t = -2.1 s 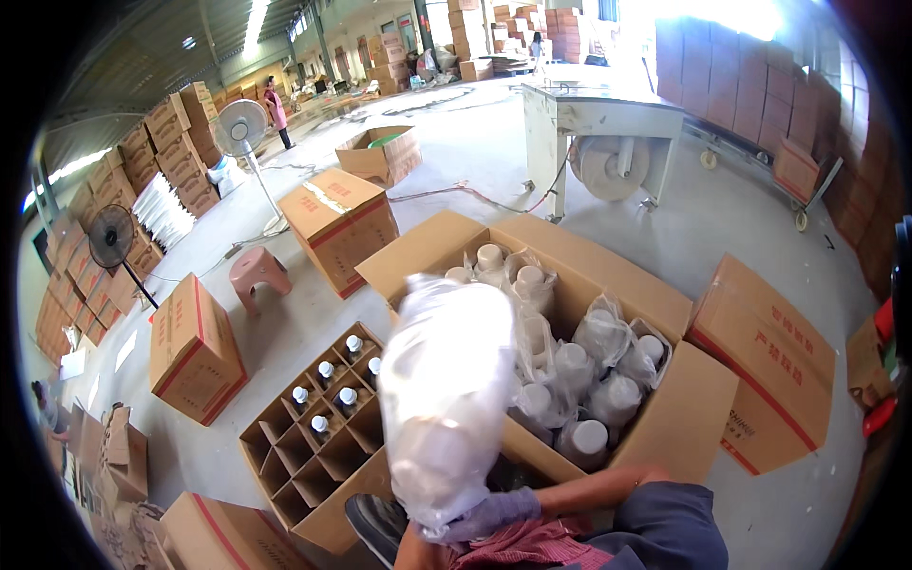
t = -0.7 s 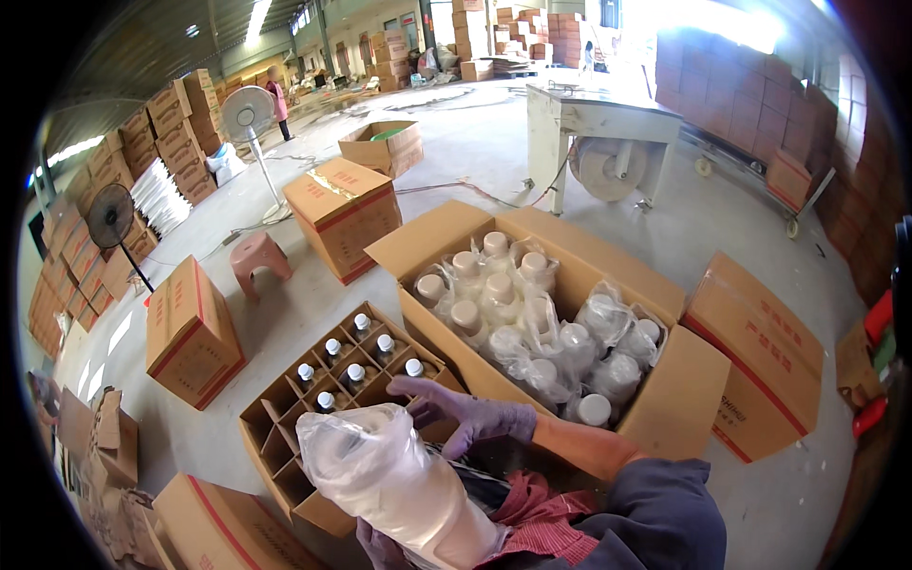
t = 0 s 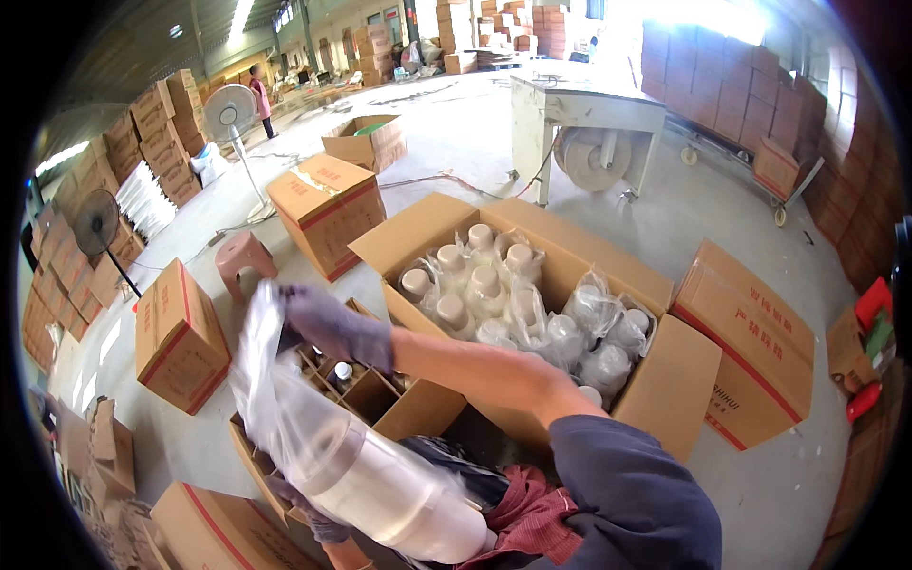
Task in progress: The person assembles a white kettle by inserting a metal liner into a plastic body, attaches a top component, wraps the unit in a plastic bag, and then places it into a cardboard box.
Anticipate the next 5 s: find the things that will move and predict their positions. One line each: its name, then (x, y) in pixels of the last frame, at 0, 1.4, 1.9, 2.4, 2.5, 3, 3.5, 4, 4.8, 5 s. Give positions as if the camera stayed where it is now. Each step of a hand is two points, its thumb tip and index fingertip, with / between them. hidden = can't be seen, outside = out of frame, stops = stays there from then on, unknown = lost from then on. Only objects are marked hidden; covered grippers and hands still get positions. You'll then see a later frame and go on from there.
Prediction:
white plastic kettle body: (399, 496) (391, 490) (382, 476) stops
clear plastic bag: (292, 406) hidden (458, 439) stops
round beige kettle end cap: (325, 453) (326, 440) (334, 425) (297, 409) (298, 414) (314, 419) (315, 401) (249, 422) (287, 443) (298, 418)
shiny silver kettle liner: (399, 371) (399, 371) (399, 371) (399, 371) (399, 371) (399, 371) (345, 343) (294, 367) (350, 438) (359, 432)
left hand: (280, 474)/(281, 443) (280, 449)/(302, 437) (290, 473)/(280, 443) (277, 415)/(277, 406) (291, 417)/(288, 413) (317, 424)/(303, 422) (326, 413)/(350, 398) (278, 426)/(304, 390) (276, 465)/(281, 450) (286, 428)/(278, 417)
right hand: (263, 312)/(255, 311) (336, 409)/(332, 415) (358, 398)/(344, 391) (303, 380)/(299, 353) (320, 424)/(297, 392) (351, 400)/(357, 390) (343, 358)/(332, 332) (329, 381)/(311, 316) (348, 431)/(349, 425) (333, 392)/(333, 388)

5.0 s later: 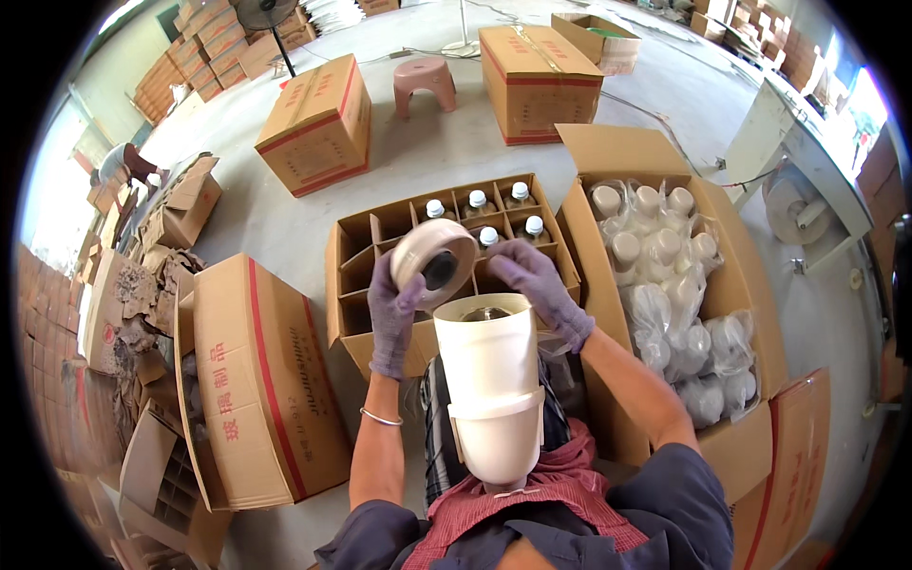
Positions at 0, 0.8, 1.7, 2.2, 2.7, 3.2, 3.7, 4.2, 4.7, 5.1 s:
white plastic kettle body: (492, 392) (499, 394) (505, 406) (516, 430) (493, 418) (484, 426) (481, 425) (484, 422) (500, 470) (517, 439)
round beige kettle end cap: (433, 265) (493, 303) (552, 353) (609, 427) (510, 372) (480, 433) (448, 376) (463, 385) (573, 505) (572, 408)
left hand: (415, 269)/(410, 251) (482, 291)/(498, 281) (508, 445)/(519, 413) (462, 433)/(481, 408) (520, 451)/(527, 413) (502, 450)/(512, 421) (544, 455)/(549, 419) (502, 456)/(505, 411) (432, 417)/(432, 448) (480, 457)/(467, 419)
right hand: (490, 261)/(487, 255) (517, 331)/(516, 298) (485, 322)/(508, 307) (522, 353)/(506, 312) (484, 332)/(489, 309) (495, 368)/(473, 318) (475, 332)/(483, 311) (488, 338)/(487, 328) (508, 421)/(491, 390) (533, 369)/(559, 352)

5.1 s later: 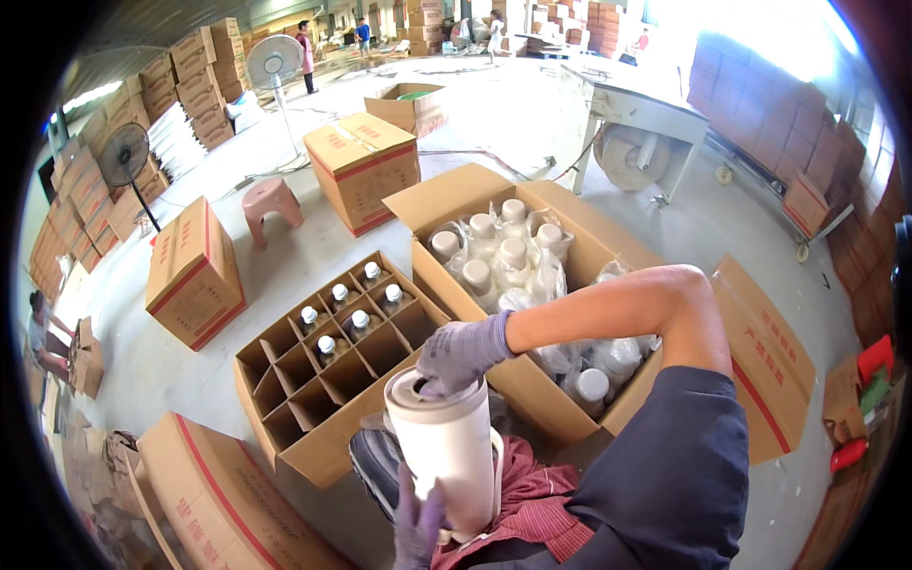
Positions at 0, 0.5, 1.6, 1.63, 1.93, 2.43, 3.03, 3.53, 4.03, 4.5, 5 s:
white plastic kettle body: (447, 459) (391, 456) (397, 437) (397, 437) (397, 437) (394, 437) (566, 267) (575, 267) stops
clear plastic bag: (477, 408) (477, 408) (397, 371) (384, 362) (392, 384) (374, 419) (566, 280) (573, 256) stops
round beige kettle end cap: (435, 390) (336, 387) (351, 365) (351, 365) (351, 365) (354, 370) hidden hidden hidden hidden hidden
white plastic kettle body: (549, 242) (549, 242) (549, 242) (549, 242) (549, 242) (549, 242) (549, 242) (549, 242) (560, 241) (474, 300) (415, 442)
clear plastic bag: (549, 248) (549, 248) (549, 248) (549, 248) (549, 248) (549, 248) (549, 248) (549, 248) (560, 241) (476, 294) (396, 406)
left hand: (432, 494)/(407, 470) (347, 474)/(363, 464) (338, 379)/(343, 373) (325, 386)/(329, 379) (364, 479)/(370, 469) (383, 475)/(382, 461) (578, 308)/(580, 293) (437, 390)/(441, 374) (446, 383)/(449, 368) (435, 312)/(451, 299) (354, 434)/(367, 414)
right hand: (427, 396)/(445, 375) (389, 318)/(391, 323) (430, 369)/(429, 341) (424, 365)/(419, 337) (445, 417)/(438, 399) (517, 511)/(494, 511) (575, 228)/(571, 212) (538, 249)/(541, 235) (553, 215)/(552, 215) (467, 418)/(447, 402) (448, 403)/(415, 361)

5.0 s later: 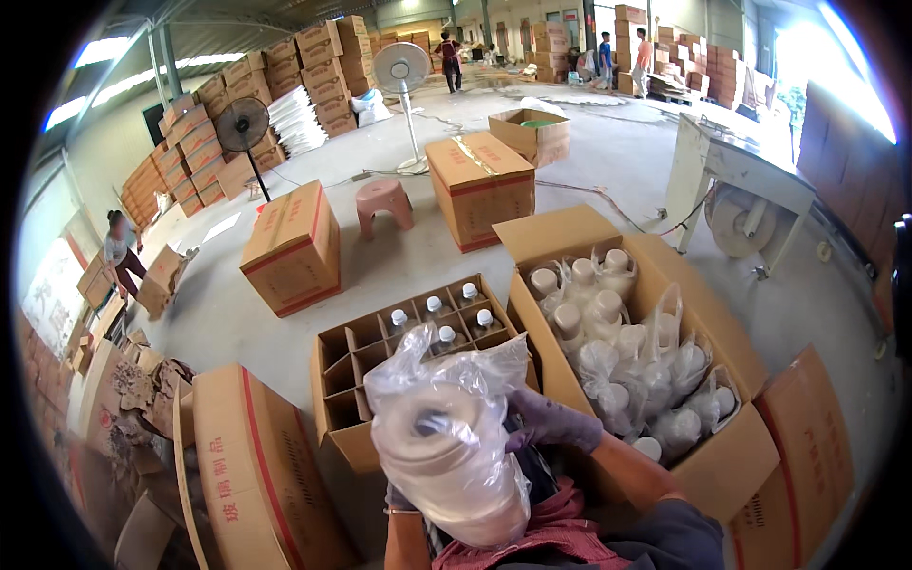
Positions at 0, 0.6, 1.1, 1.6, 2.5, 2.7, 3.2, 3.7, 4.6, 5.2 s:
white plastic kettle body: (456, 463) (440, 457) (435, 457) (438, 453) stops
clear plastic bag: (449, 427) (414, 290) (517, 419) hidden hidden hidden (527, 433) stops
round beige kettle end cap: (430, 422) (417, 390) (404, 385) (408, 383) (395, 343) (410, 362) (419, 358) (417, 365) (345, 389) (365, 390)
shiny silver kettle liner: (484, 323) (484, 323) (484, 323) (484, 323) (484, 323) (484, 323) (484, 323) (480, 323) (408, 342) (410, 380)
left hand: (404, 439)/(423, 425) (348, 400)/(367, 364) (359, 373)/(388, 376) (366, 379)/(386, 371) (389, 345)/(395, 339) (402, 361)/(403, 356) (428, 363)/(407, 357) (398, 370)/(401, 364) (363, 396)/(391, 378) (366, 407)/(380, 394)
right hand: (497, 438)/(481, 391) (457, 239)/(450, 228) (492, 401)/(491, 393) (430, 370)/(418, 365) (415, 347)/(414, 321) (422, 365)/(428, 337) (432, 365)/(430, 361) (476, 331)/(478, 316) (416, 371)/(428, 313) (420, 383)/(413, 374)

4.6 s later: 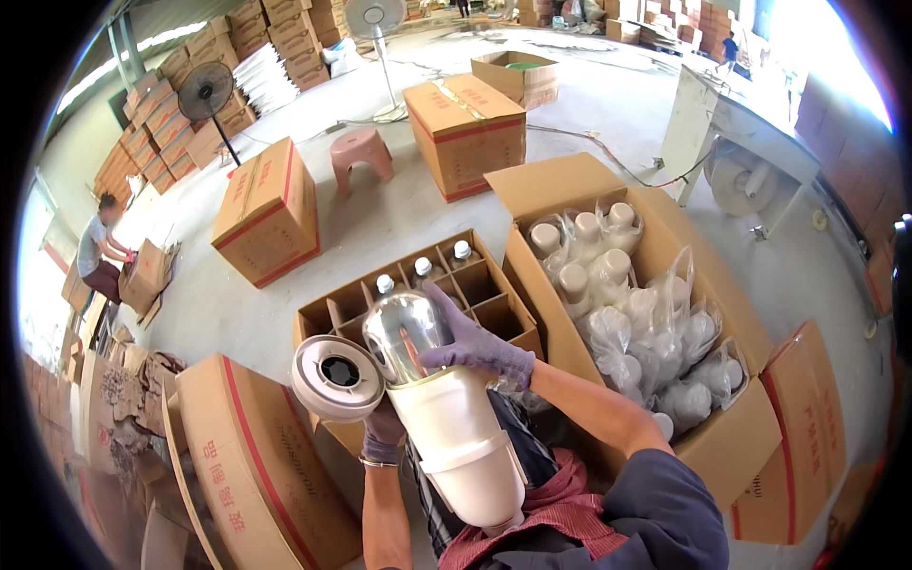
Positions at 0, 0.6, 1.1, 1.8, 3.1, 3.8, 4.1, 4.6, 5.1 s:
white plastic kettle body: (460, 445) (460, 445) (460, 445) (466, 446) (473, 466) (465, 474) (466, 468) (464, 471) (467, 479)
round beige kettle end cap: (338, 378) (361, 372) (382, 347) (445, 364) (457, 371) (446, 387) (436, 378) (448, 380) (455, 402)
shiny silver kettle liner: (409, 336) (413, 379) (426, 386) hidden hidden hidden hidden hidden hidden
left hand: (358, 385)/(387, 359) (363, 393)/(376, 375) (364, 352)/(357, 341) (428, 376)/(435, 360) (484, 485)/(493, 457) (457, 491)/(474, 472) (509, 489)/(512, 455) (467, 494)/(484, 472) (422, 494)/(414, 464)
right hand: (419, 362)/(426, 285) (423, 371)/(414, 358) (421, 387)/(435, 368) (469, 340)/(436, 345) (455, 397)/(446, 367) (457, 401)/(434, 382) (428, 393)/(429, 376) (451, 406)/(431, 375) (451, 405)/(455, 398)

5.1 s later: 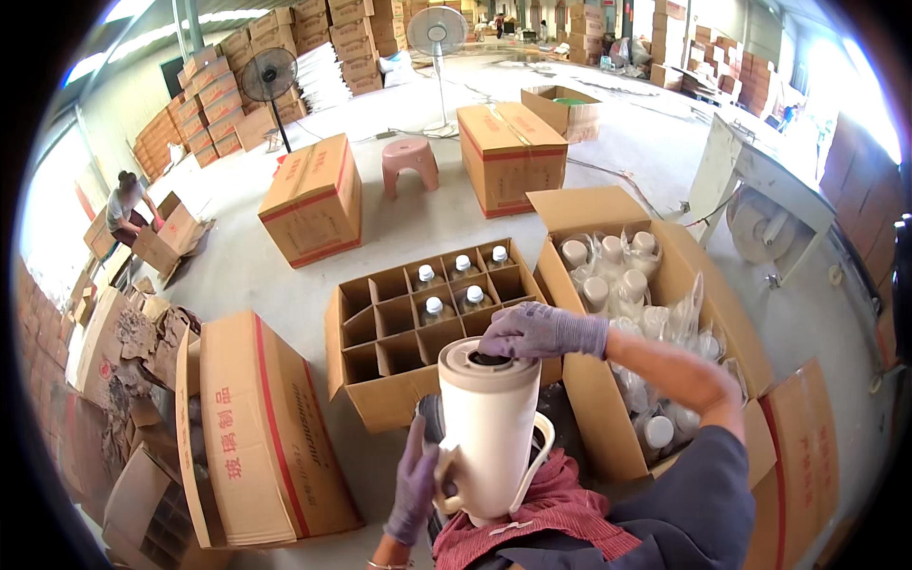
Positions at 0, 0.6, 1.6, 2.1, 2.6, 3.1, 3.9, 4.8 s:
white plastic kettle body: (487, 435) (512, 434) (477, 396) (477, 396) (477, 396) (477, 396) (495, 412) (666, 279)
clear plastic bag: (550, 411) (550, 411) (550, 411) (539, 412) (539, 361) (501, 348) (489, 392) (664, 287)
round beige kettle end cap: (487, 362) (530, 363) (431, 345) (431, 345) (431, 345) (431, 345) (489, 341) hidden
left hand: (441, 448)/(437, 422) (479, 451)/(471, 425) (385, 398)/(397, 396) (483, 369)/(486, 365) (507, 376)/(510, 374) (407, 371)/(421, 375) (452, 451)/(449, 434) (656, 325)/(660, 326)
right hand: (486, 358)/(489, 358) (526, 359)/(525, 354) (537, 380)/(541, 383) (522, 408)/(522, 411) (551, 345)/(538, 343) (533, 385)/(534, 375) (535, 515)/(526, 507) (687, 259)/(684, 255)

